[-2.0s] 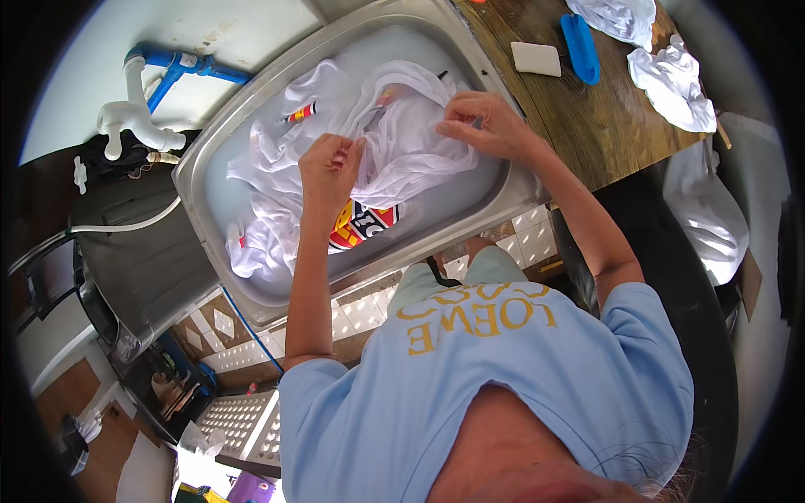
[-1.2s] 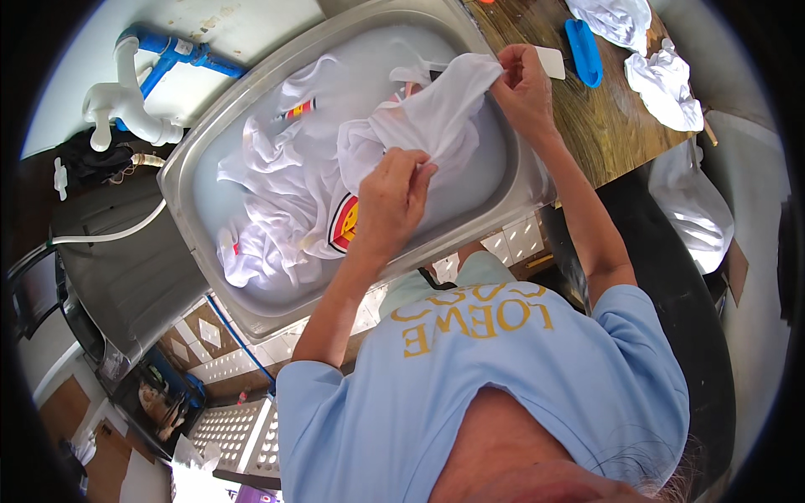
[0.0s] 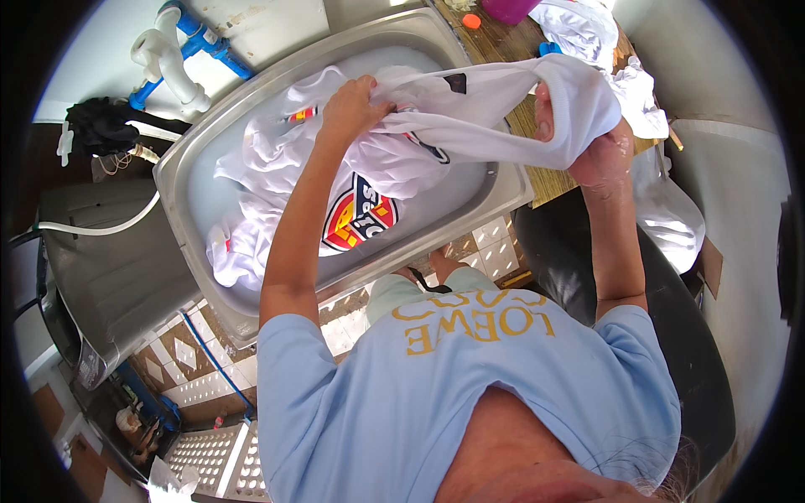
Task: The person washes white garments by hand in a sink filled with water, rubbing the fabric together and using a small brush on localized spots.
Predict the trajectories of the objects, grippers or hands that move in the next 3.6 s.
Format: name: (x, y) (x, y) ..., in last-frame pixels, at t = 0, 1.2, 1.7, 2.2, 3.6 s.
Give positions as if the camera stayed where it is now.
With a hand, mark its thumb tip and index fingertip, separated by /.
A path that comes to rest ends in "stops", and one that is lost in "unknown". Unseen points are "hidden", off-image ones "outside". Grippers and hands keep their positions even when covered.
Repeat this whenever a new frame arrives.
white Dickies tank top: (465, 116) (456, 81) (447, 79) (435, 77) (402, 111)

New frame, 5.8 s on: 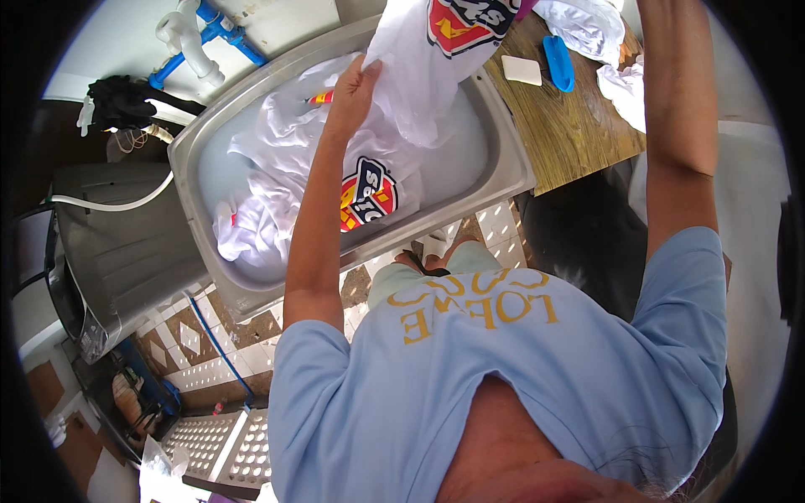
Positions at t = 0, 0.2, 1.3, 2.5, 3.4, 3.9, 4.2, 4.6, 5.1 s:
white Dickies tank top: (434, 57) (424, 68) (434, 90) (410, 98) (404, 120) (410, 117) (417, 114) (372, 98) (379, 99)
left hand: (375, 69)/(377, 54) (366, 37)/(371, 35) outside (458, 90)/(457, 87) (386, 96)/(371, 72) (389, 66)/(370, 61) (374, 85)/(349, 69) (319, 69)/(314, 73) (365, 74)/(353, 70)

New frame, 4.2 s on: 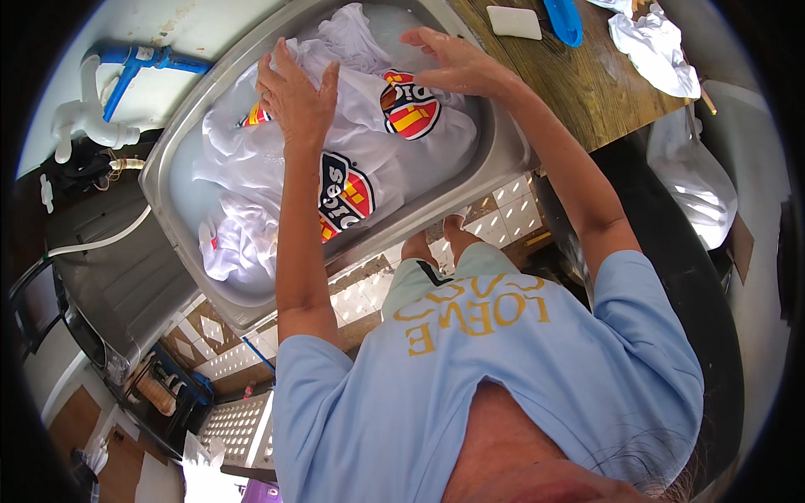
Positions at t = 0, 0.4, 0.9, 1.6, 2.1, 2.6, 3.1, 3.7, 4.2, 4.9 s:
white Dickies tank top: (390, 88) (333, 78) (347, 74) (342, 69) (322, 67) (353, 54) (339, 42) (340, 68) (356, 56) outside
left hand: (332, 64)/(298, 52) (261, 63)/(259, 66) (322, 51)/(308, 48) (317, 58)/(274, 41) (242, 28)/(231, 33) (342, 117)/(334, 123) (337, 103)/(338, 90) (345, 73)/(321, 55) (351, 69)/(318, 45) (298, 42)/(278, 25)
right hand: (407, 75)/(394, 43) (404, 88)/(392, 50) (399, 106)/(388, 93) (374, 27)/(382, 37) (384, 6)/(379, 20) outside unknown

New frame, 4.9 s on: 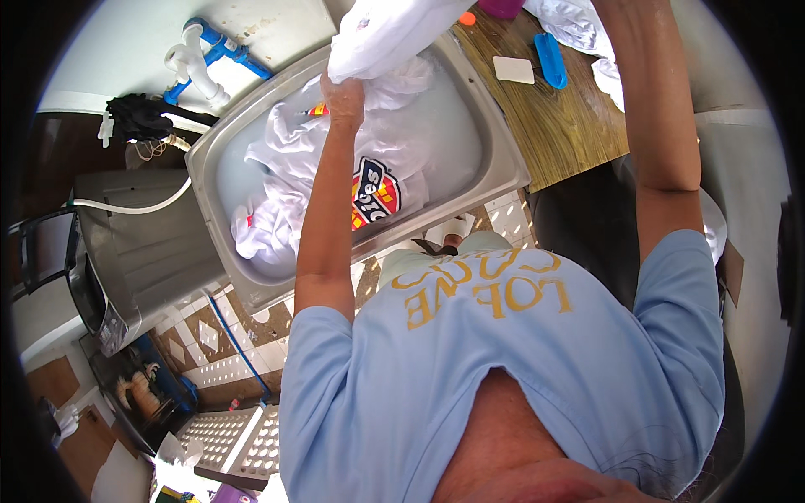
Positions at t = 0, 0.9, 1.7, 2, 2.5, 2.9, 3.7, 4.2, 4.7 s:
white Dickies tank top: (390, 38) (387, 74) (410, 77) (397, 88) (388, 95) (388, 106) (406, 83) (420, 108) (403, 132)
left hand: (360, 67)/(346, 50) (404, 123)/(352, 74) (403, 109)/(348, 78) (354, 95)/(354, 90) (353, 93)/(345, 89) (372, 98)/(366, 96) (471, 115)/(473, 104) (480, 126)/(481, 123) (353, 112)/(358, 105)
right hand: outside (372, 42)/(381, 14) (475, 39)/(420, 38) (447, 50)/(396, 45) (428, 45)/(384, 57) (396, 64)/(373, 76) (408, 96)/(397, 97) (393, 118)/(412, 112) (447, 90)/(429, 92)

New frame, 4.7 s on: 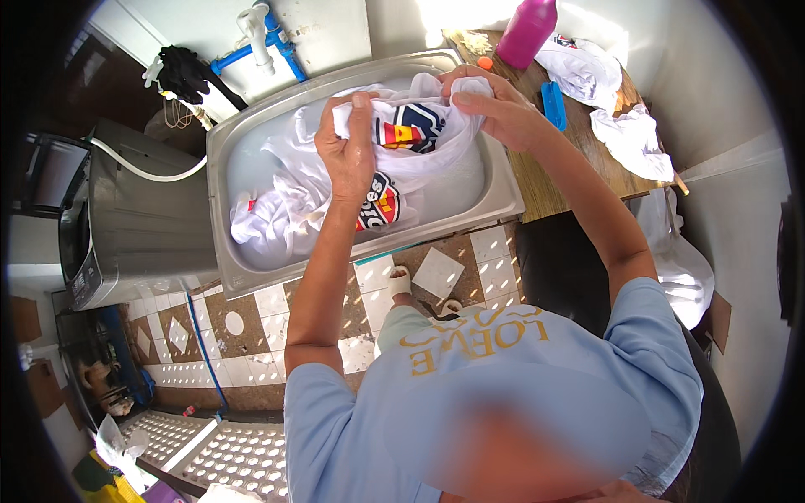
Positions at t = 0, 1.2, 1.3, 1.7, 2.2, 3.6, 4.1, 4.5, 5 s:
white Dickies tank top: (413, 130) (201, 488) (179, 479) (137, 429) (139, 445) (123, 409) (127, 398) (128, 380) (122, 365)
left hand: (375, 103)/(379, 100) (118, 486)/(102, 463) (104, 480)/(87, 463) (168, 449)/(164, 429) (136, 475)/(131, 466) (71, 418)/(84, 432) (62, 393)/(75, 404) (126, 418)/(117, 403) (89, 421)/(83, 406)

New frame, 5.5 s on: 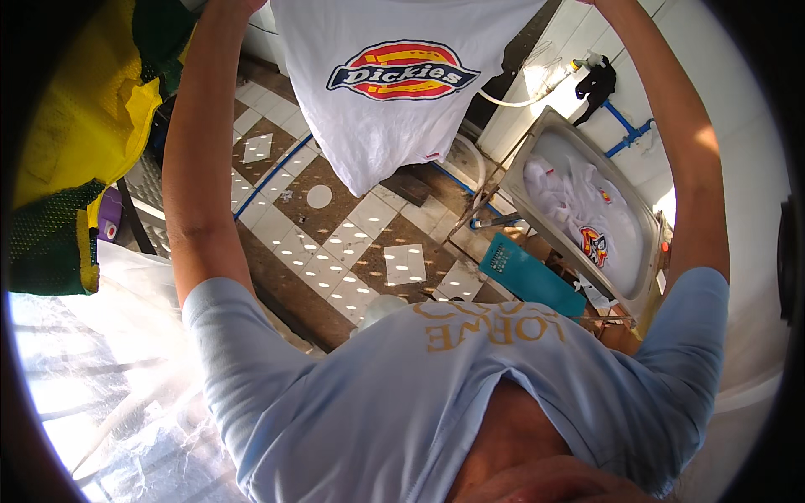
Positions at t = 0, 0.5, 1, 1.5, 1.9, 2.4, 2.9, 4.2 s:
white Dickies tank top: (396, 82) (395, 94) (390, 88) (390, 64) (397, 50) (420, 61) (400, 94) (335, 74)
left hand: outside outside outside outside outside outside outside (263, 48)/(269, 51)

